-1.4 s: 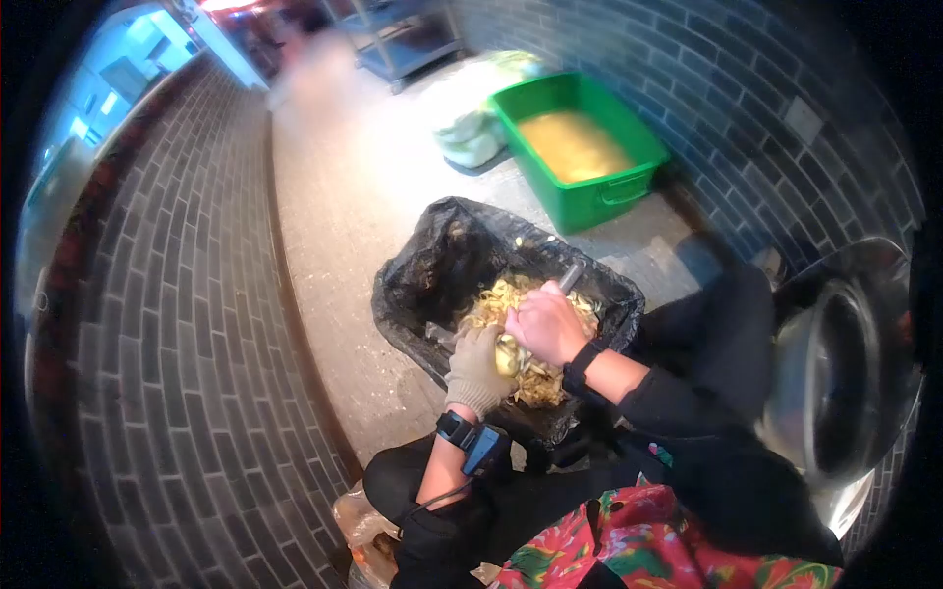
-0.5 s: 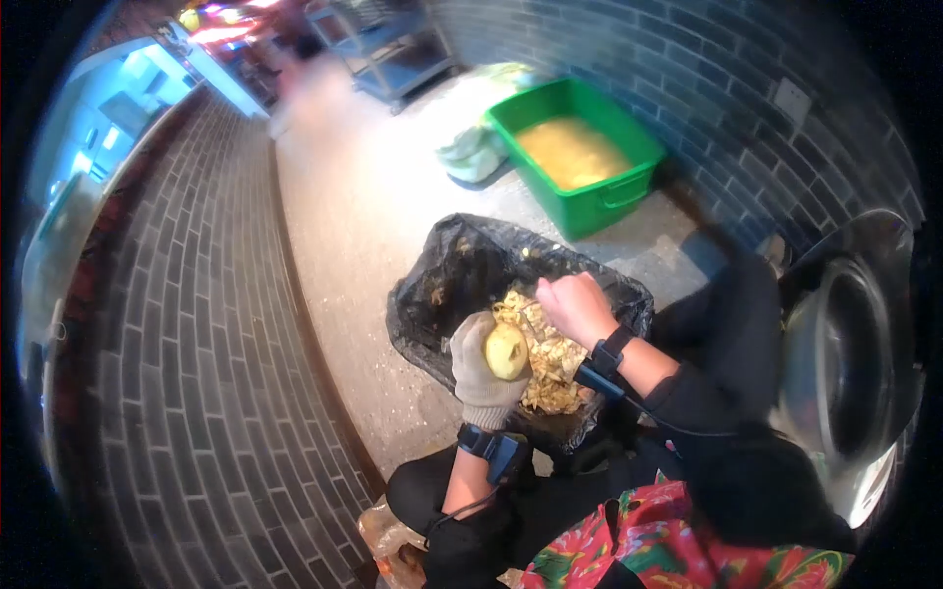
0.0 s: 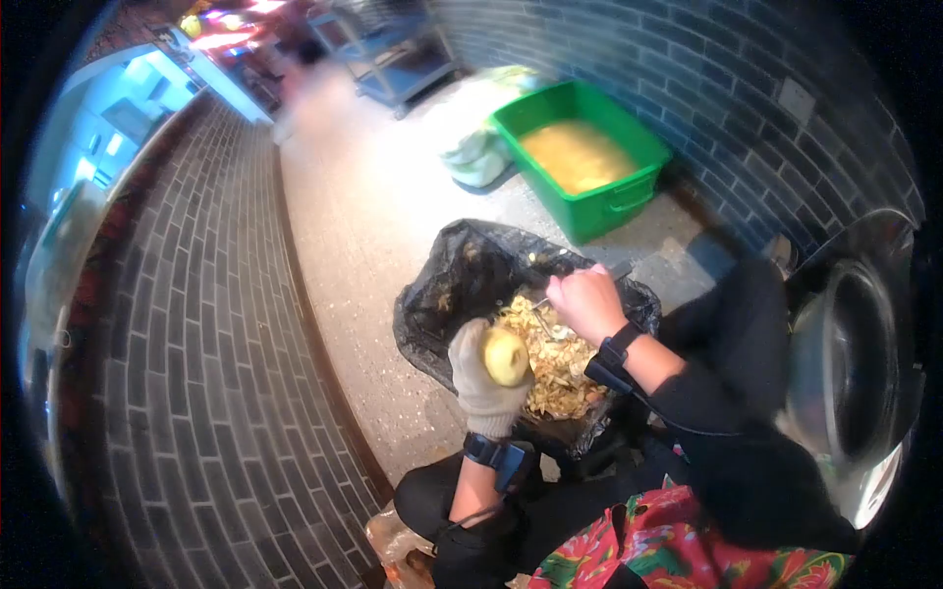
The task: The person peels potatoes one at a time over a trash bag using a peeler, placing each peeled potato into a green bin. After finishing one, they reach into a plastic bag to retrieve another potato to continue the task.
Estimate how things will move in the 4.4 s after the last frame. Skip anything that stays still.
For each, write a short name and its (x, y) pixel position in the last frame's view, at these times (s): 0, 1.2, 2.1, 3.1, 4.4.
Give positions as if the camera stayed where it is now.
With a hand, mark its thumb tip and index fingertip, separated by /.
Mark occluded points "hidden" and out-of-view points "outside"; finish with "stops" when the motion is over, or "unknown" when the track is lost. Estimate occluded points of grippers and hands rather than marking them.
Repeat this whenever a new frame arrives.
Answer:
metal vegetable peeler: (567, 293) (536, 310) (554, 297) (533, 223) hidden
peeled yellow potato: (504, 356) (500, 350) (515, 354) (454, 291) (476, 258)
left hand: (520, 355)/(482, 319) (516, 354)/(487, 322) (528, 370)/(504, 326) (484, 299)/(452, 282) (499, 255)/(475, 256)
right hand: (553, 282)/(568, 305) (508, 314)/(526, 331) (519, 300)/(541, 316) (530, 198)/(533, 240) (532, 197)/(532, 226)

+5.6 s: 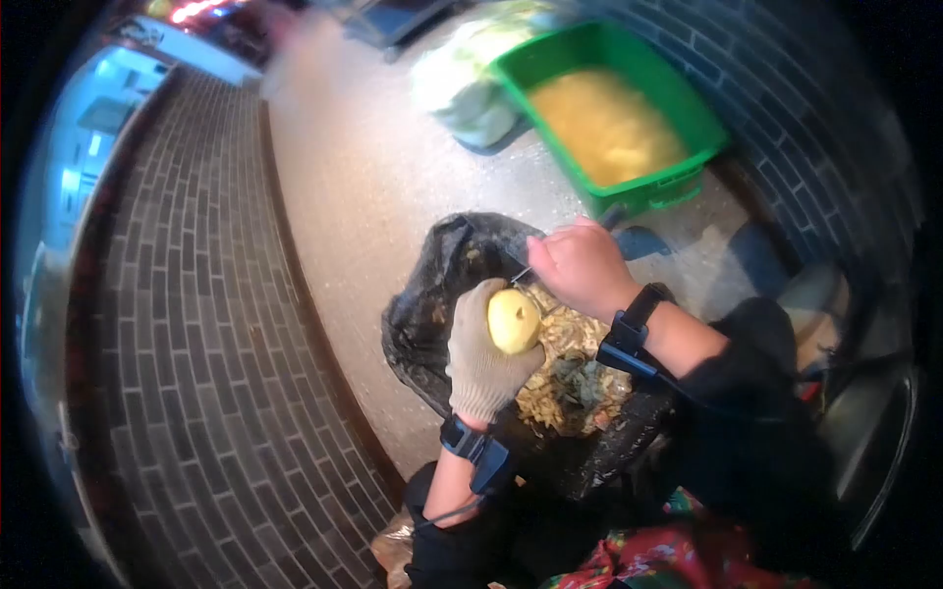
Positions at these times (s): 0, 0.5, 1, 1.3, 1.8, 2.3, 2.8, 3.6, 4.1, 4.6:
metal vegetable peeler: (563, 249) (592, 233) (559, 278) (590, 241) (561, 257) (564, 269) (560, 264) (565, 275) (570, 255) (596, 243)
peeled yellow potato: (513, 321) (518, 332) (531, 328) (530, 337) (533, 330) (523, 321) (520, 324) (521, 320) (520, 322) (545, 352)
left hand: (533, 340)/(500, 284) (539, 351)/(514, 296) (548, 344)/(517, 284) (550, 358)/(507, 277) (546, 343)/(516, 280) (541, 339)/(491, 267) (539, 344)/(513, 290) (544, 339)/(511, 290) (542, 346)/(508, 289) (561, 376)/(548, 312)
right hand: (531, 246)/(550, 271) (539, 247)/(561, 264) (524, 288)/(549, 302) (553, 242)/(570, 260) (529, 266)/(551, 282) (526, 282)/(552, 295) (531, 266)/(548, 281) (529, 285)/(552, 302) (533, 262)/(555, 281) (542, 262)/(565, 278)

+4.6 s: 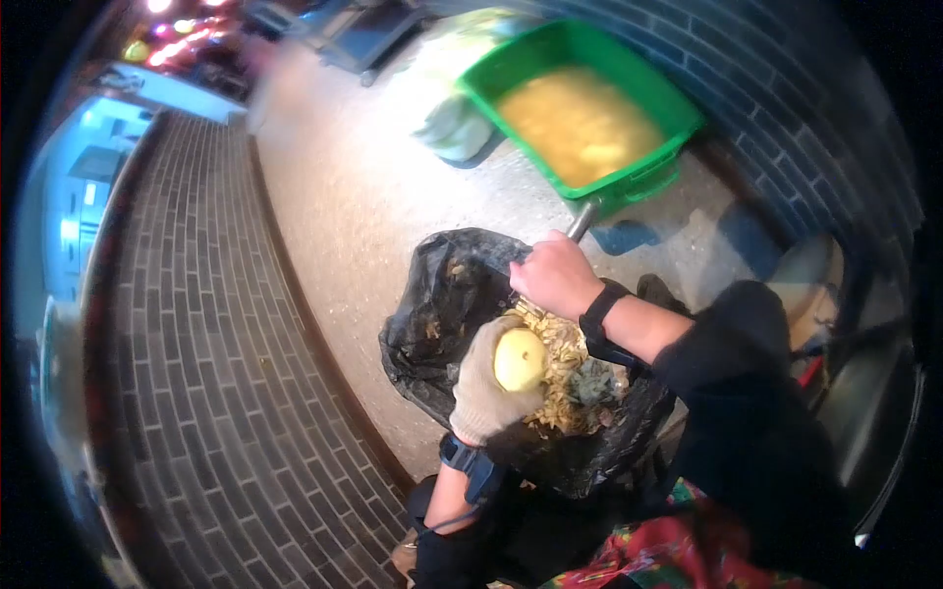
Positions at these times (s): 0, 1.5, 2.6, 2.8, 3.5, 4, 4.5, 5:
metal vegetable peeler: (563, 247) (555, 259) (561, 254) (561, 271) (537, 286) (534, 293) (538, 268) (579, 268)
peeled yellow potato: (519, 359) (507, 349) (481, 340) (446, 342) (466, 327) (458, 329) (455, 330) (462, 336)
left hand: (537, 381)/(517, 322) (526, 374)/(503, 320) (510, 362)/(469, 306) (420, 334)/(448, 314) (438, 316)/(460, 310) (456, 315)/(473, 314) (419, 325)/(446, 315) (438, 334)/(452, 308)
right hand: (512, 273)/(537, 285) (506, 287)/(532, 299) (508, 270)/(535, 283) (510, 295)/(548, 304) (489, 296)/(525, 318) (482, 299)/(511, 318) (488, 264)/(521, 291) (510, 275)/(540, 295)

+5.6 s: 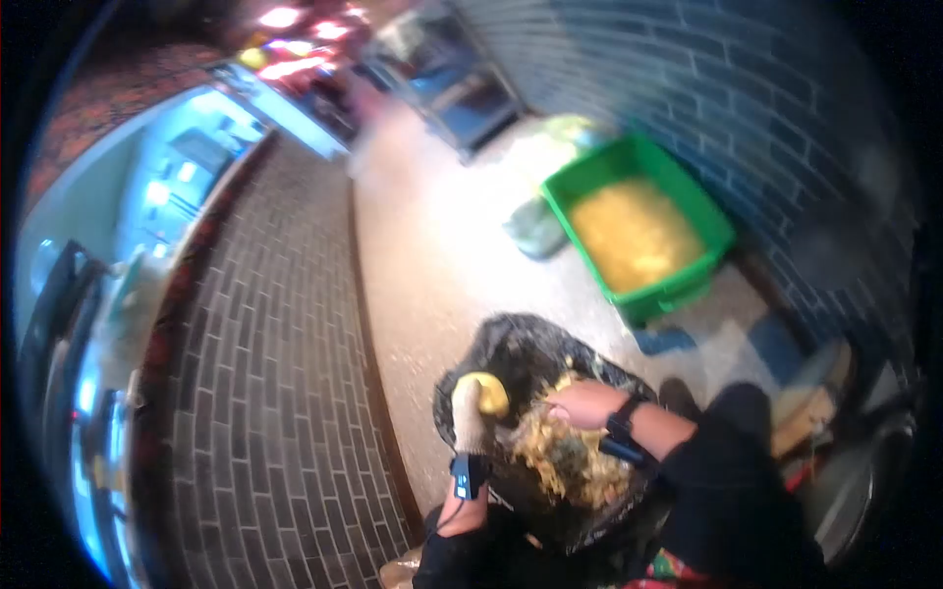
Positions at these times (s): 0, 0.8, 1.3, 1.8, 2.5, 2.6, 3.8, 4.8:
metal vegetable peeler: (608, 333) (619, 293) (605, 297) (610, 295) (605, 322) hidden hidden (585, 392)
peeled yellow potato: (483, 395) (596, 293) (634, 269) hidden hidden hidden hidden hidden
left hand: (465, 381)/(477, 374) (612, 293)/(592, 296) (646, 265)/(622, 270) (648, 297)/(639, 292) (290, 474)/(270, 456) (227, 554)/(210, 538) (459, 581)/(458, 587) outside
right hand: (550, 413)/(556, 411) (623, 312)/(622, 301) (610, 315)/(602, 299) (614, 314)/(606, 298) (603, 327)/(613, 335) (594, 340)/(603, 348) (626, 358)/(637, 362) (581, 399)/(592, 395)

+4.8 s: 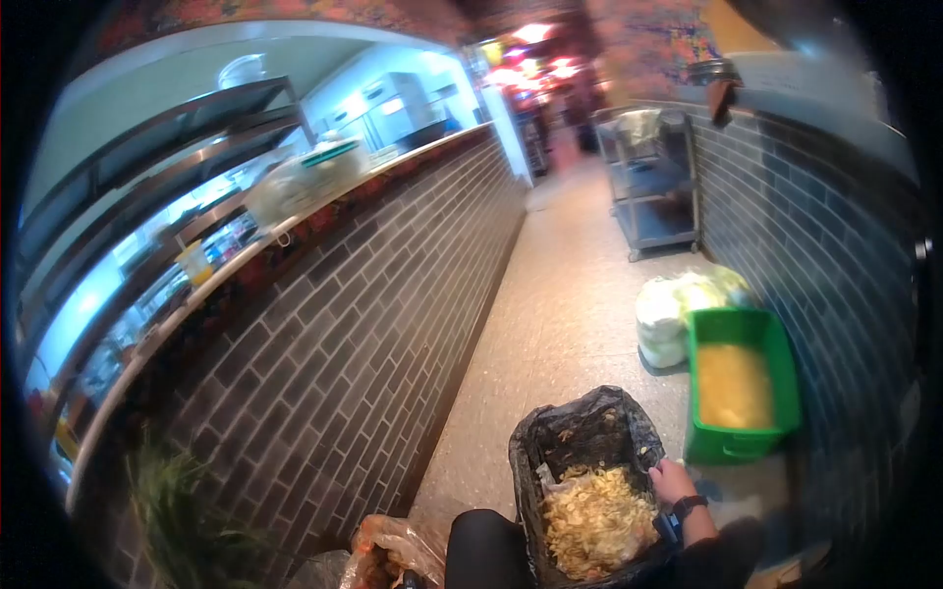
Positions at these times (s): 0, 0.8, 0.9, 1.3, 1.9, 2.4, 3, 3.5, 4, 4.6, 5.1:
metal vegetable peeler: (656, 468) (665, 464) (665, 463) (665, 460) (667, 432) (641, 423) (628, 432) (611, 439) (622, 427) (638, 432) (627, 415)
brown-skinned potato: hidden (367, 535) (380, 510) (518, 421) (600, 412) (612, 428) (605, 434) (592, 434) (593, 417) stops
left hand: (375, 542)/(373, 540) (379, 538)/(369, 527) (377, 500)/(376, 495) (512, 410)/(509, 404) (592, 393)/(602, 397) (603, 404)/(612, 412) (606, 414)/(604, 415) (581, 412)/(587, 418) (584, 397)/(595, 404) stops
right hand: (651, 471)/(657, 474) (661, 468)/(666, 471) (661, 467)/(666, 470) (661, 461)/(664, 471) (662, 431)/(663, 435) (647, 426)/(647, 435) (630, 437)/(633, 446) (612, 448)/(616, 455) (626, 435)/(626, 443) (635, 435)/(642, 423) (635, 427)/(633, 413)

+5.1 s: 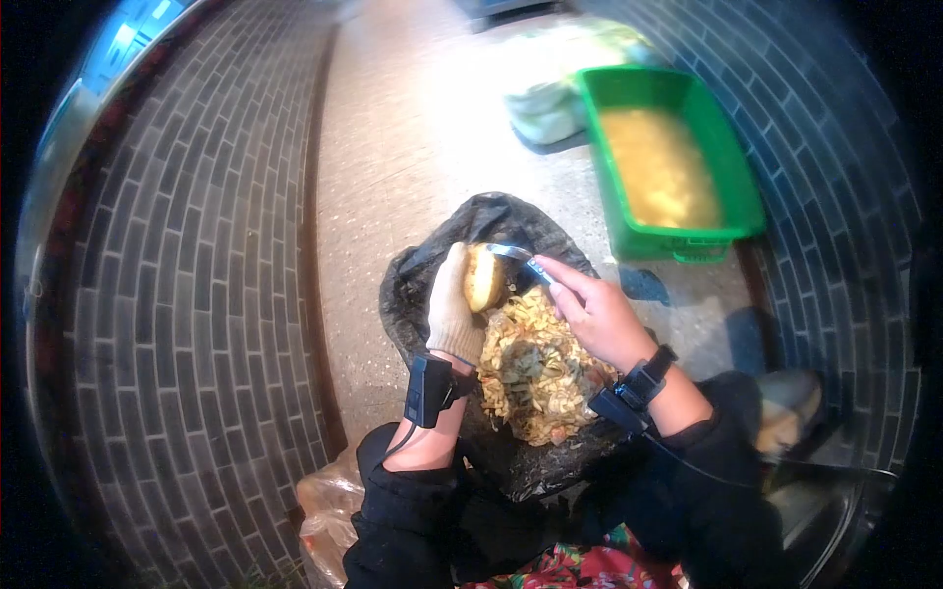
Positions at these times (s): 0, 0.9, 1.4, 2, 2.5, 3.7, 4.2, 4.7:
metal vegetable peeler: (533, 267) (484, 313) (538, 265) (510, 286) (506, 299) (526, 273) (504, 294) (502, 292)
brown-skinned potato: (482, 277) (443, 269) (487, 277) (482, 287) (476, 288) (490, 285) (471, 284) (445, 273)
left hand: (457, 250)/(476, 251) (413, 254)/(440, 254) (466, 247)/(491, 251) (467, 263)/(481, 267) (456, 271)/(472, 276) (479, 254)/(493, 255) (454, 263)/(468, 264) (409, 256)/(436, 253)
right hand: (554, 288)/(542, 258) (518, 350)/(504, 312) (560, 296)/(547, 262) (532, 330)/(527, 290) (521, 350)/(524, 306) (546, 313)/(537, 276) (519, 345)/(519, 302) (529, 337)/(521, 298)

